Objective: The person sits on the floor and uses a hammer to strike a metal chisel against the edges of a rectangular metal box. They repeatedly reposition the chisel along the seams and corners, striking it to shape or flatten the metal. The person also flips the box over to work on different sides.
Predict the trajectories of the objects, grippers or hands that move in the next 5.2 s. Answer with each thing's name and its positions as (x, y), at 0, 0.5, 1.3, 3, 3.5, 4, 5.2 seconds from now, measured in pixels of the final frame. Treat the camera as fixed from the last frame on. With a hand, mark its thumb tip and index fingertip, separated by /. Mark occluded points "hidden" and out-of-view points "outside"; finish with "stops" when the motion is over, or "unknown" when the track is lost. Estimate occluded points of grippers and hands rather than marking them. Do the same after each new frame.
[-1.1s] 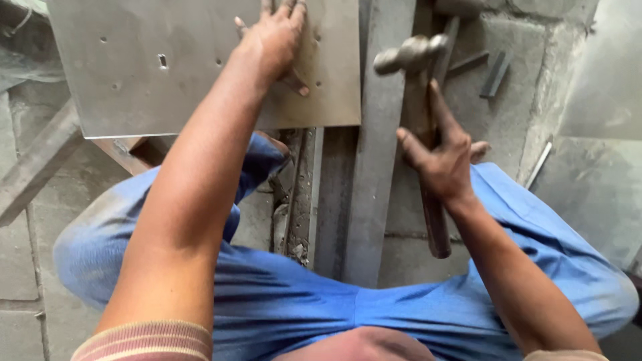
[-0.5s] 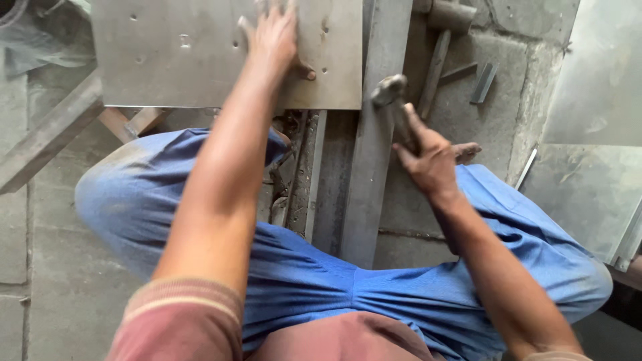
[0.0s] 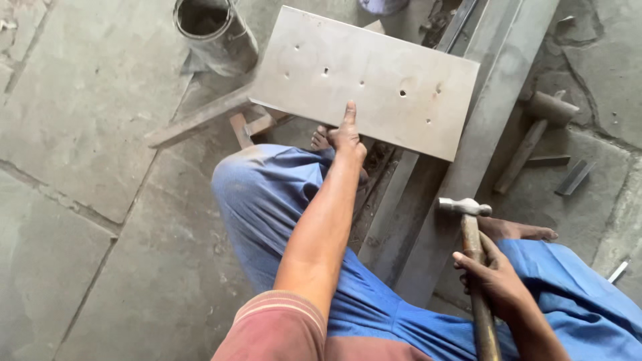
rectangular sheet-metal box with holes: (363, 83) (403, 57) (340, 83) (343, 92) (347, 88) (353, 72) (468, 105)
ball-peen hammer with wooden handle: (476, 271) (469, 293) (495, 180) (469, 225) (484, 214) (487, 271) (481, 274)
left hand: (347, 101)/(333, 116) (402, 10)/(381, 5) (390, 142)/(404, 78) (399, 147)/(410, 91) (401, 137)/(394, 81) (353, 96)/(346, 108) (489, 100)/(498, 64)
right hand: (457, 256)/(465, 232) (447, 266)/(457, 236) (474, 173)/(504, 148) (442, 216)/(460, 184) (457, 214)/(473, 178) (446, 228)/(473, 191) (463, 221)/(484, 198)

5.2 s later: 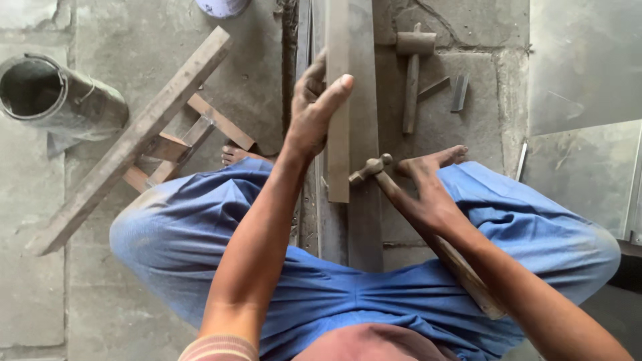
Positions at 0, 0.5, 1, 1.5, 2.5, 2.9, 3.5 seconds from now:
rectangular sheet-metal box with holes: (337, 88) (337, 96) (342, 93) (340, 82) (347, 88) (352, 87) (355, 92)
ball-peen hammer with wooden handle: (426, 226) (483, 227) (427, 228) (436, 238) (463, 233) (445, 247) (486, 281)
left hand: (350, 78)/(345, 39) (342, 77)/(338, 43) (346, 73)/(340, 40) (346, 72)/(342, 39) (354, 69)/(347, 37) (359, 69)/(352, 36) (400, 91)/(383, 67)
right hand: (392, 187)/(400, 158) (458, 247)/(473, 190) (410, 242)/(402, 188) (416, 253)/(402, 200) (436, 237)/(405, 238) (422, 244)/(390, 244) (466, 275)/(455, 254)

